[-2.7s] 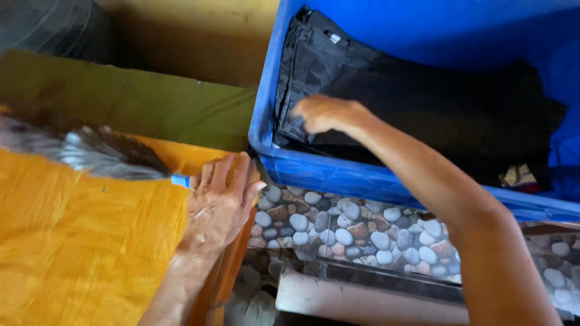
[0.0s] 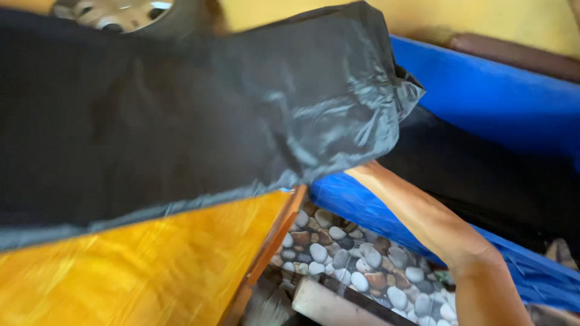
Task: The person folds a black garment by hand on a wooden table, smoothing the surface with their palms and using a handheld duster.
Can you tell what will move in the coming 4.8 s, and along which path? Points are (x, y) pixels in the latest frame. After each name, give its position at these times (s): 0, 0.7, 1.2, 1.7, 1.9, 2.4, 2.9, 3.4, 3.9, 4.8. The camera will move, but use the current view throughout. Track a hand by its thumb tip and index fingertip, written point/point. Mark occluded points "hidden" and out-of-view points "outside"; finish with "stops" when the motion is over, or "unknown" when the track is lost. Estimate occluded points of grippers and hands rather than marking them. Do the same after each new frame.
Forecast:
black garment: (190, 122) (116, 251) (76, 260) (77, 236) (114, 230) (90, 243) (125, 243) (67, 269) (63, 244) (63, 244)
feather duster with blue handle: (264, 104) (264, 104) (264, 104) (264, 104) (264, 104) (264, 104) (264, 104) (264, 104) (282, 94) (89, 234)

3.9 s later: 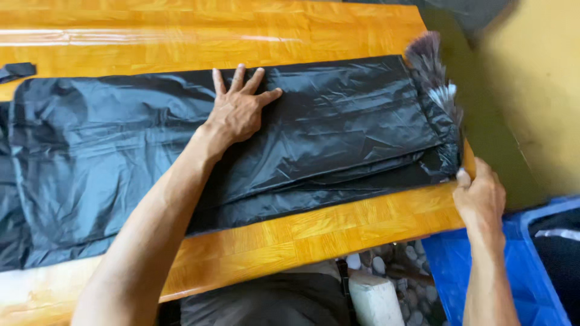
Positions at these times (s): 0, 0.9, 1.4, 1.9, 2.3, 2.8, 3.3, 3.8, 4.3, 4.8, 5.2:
black garment: (227, 154) (227, 154) (227, 154) (227, 154) (227, 154) (227, 154) (227, 154) (237, 123) (241, 131) (219, 130) (225, 130)
feather duster with blue handle: (446, 110) (237, 126) (430, 83) (149, 136) (192, 106) (297, 114) (401, 170) (321, 201) (354, 150) (373, 191) (213, 166)
left hand: (258, 108)/(282, 91) (261, 178)/(254, 154) (251, 170)/(219, 130) (257, 175)/(211, 148) (205, 151)/(169, 128) (149, 149)/(112, 115) (234, 174)/(242, 159) (216, 107)/(230, 95) (221, 82)/(226, 90) (224, 71)/(216, 75) (229, 76)/(223, 83)
right hand: (464, 174)/(478, 160) (301, 197)/(281, 163) (423, 173)/(430, 143) (241, 158)/(212, 140) (253, 157)/(231, 137) (333, 186)/(332, 150) (430, 239)/(418, 253) (387, 253)/(380, 249) (388, 194)/(381, 172) (438, 246)/(437, 226) (266, 203)/(260, 180)

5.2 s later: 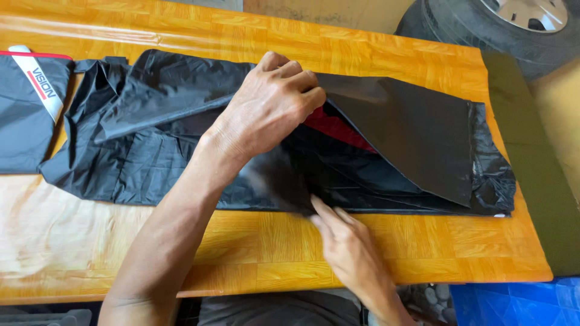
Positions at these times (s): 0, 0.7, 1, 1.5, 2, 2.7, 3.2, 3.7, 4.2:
black garment: (290, 145) (308, 134) (312, 132) (306, 128) (300, 134) (296, 137) (307, 142) (306, 134) (294, 138)
feather duster with blue handle: (272, 177) (530, 244) outside (436, 236) (359, 205) (385, 205) (276, 184) (453, 227) (528, 165)
left hand: (309, 98)/(304, 104) (284, 143)/(303, 145) (314, 176)/(334, 164) (312, 151)/(322, 151) (329, 89)/(336, 82) (333, 76)/(339, 71) (334, 85)/(344, 82) (317, 134)/(331, 132) (323, 217)/(336, 165)
right hand: (317, 220)/(313, 197) (524, 325)/(535, 311) outside/(522, 317) (454, 321)/(461, 297) (398, 267)/(391, 241) (412, 287)/(419, 252) (301, 234)/(287, 200) (458, 267)/(449, 252) (532, 212)/(534, 207)

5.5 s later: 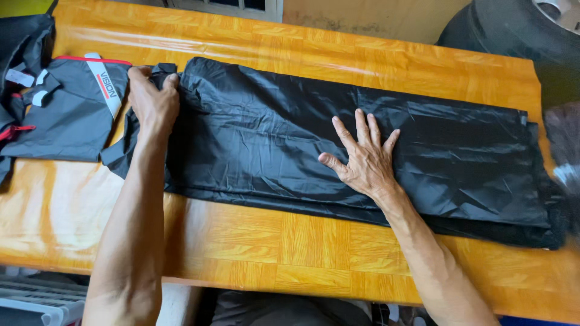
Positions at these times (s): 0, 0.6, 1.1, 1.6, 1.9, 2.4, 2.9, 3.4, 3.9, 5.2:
black garment: (331, 149) (319, 150) stops
left hand: (176, 80)/(151, 73) (191, 87)/(157, 68) (291, 127)/(275, 91) (291, 131)/(274, 90) (292, 130)/(291, 100) (304, 140)/(299, 102) (305, 140)/(298, 103) (307, 141)/(299, 101) (305, 141)/(297, 102) (300, 125)/(298, 102)
right hand: (321, 156)/(335, 121) (317, 166)/(336, 122) (319, 163)/(339, 120) (292, 121)/(308, 92) (291, 123)/(304, 97) (402, 121)/(420, 102) (383, 136)/(406, 109) (465, 182)/(493, 159) (345, 129)/(361, 101) (304, 111)/(311, 89)

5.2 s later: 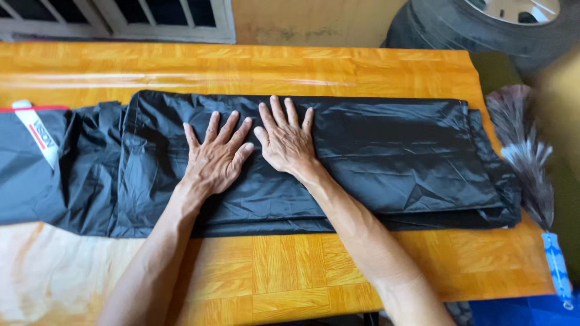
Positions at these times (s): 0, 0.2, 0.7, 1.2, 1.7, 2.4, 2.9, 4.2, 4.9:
left hand: (254, 146)/(249, 121) (263, 135)/(252, 115) (227, 110)/(194, 96) (167, 82)/(155, 105) (138, 100)/(133, 90) (142, 96)/(121, 82) (188, 91)/(159, 84) (296, 180)/(264, 127) (305, 190)/(276, 134)
right hand: (257, 130)/(261, 106) (256, 134)/(259, 108) (254, 131)/(261, 107) (254, 131)/(260, 105) (251, 132)/(260, 104) (243, 138)/(261, 106) (244, 138)/(261, 106) (265, 124)/(269, 99) (413, 170)/(430, 149)

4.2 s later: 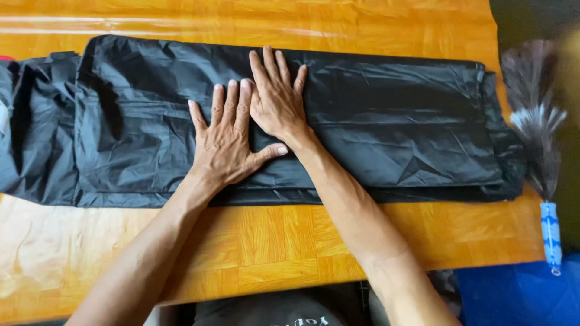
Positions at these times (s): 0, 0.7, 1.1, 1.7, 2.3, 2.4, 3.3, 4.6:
feather duster with blue handle: (541, 140) (541, 140) (541, 140) (541, 140) (541, 140) (541, 140) (541, 140) (548, 152)
left hand: (282, 148)/(246, 87) (292, 160)/(260, 95) (292, 165)/(262, 95) (291, 165)/(258, 93) (300, 165)/(272, 108) (308, 177)/(281, 121) (190, 134)/(129, 88) (274, 183)/(292, 163)
right hand: (248, 84)/(253, 53) (411, 139)/(431, 117) (279, 195)/(288, 140) (424, 151)/(449, 121) (275, 126)/(278, 92) (276, 128)/(277, 92) (269, 129)/(280, 93) (517, 197)/(538, 199)

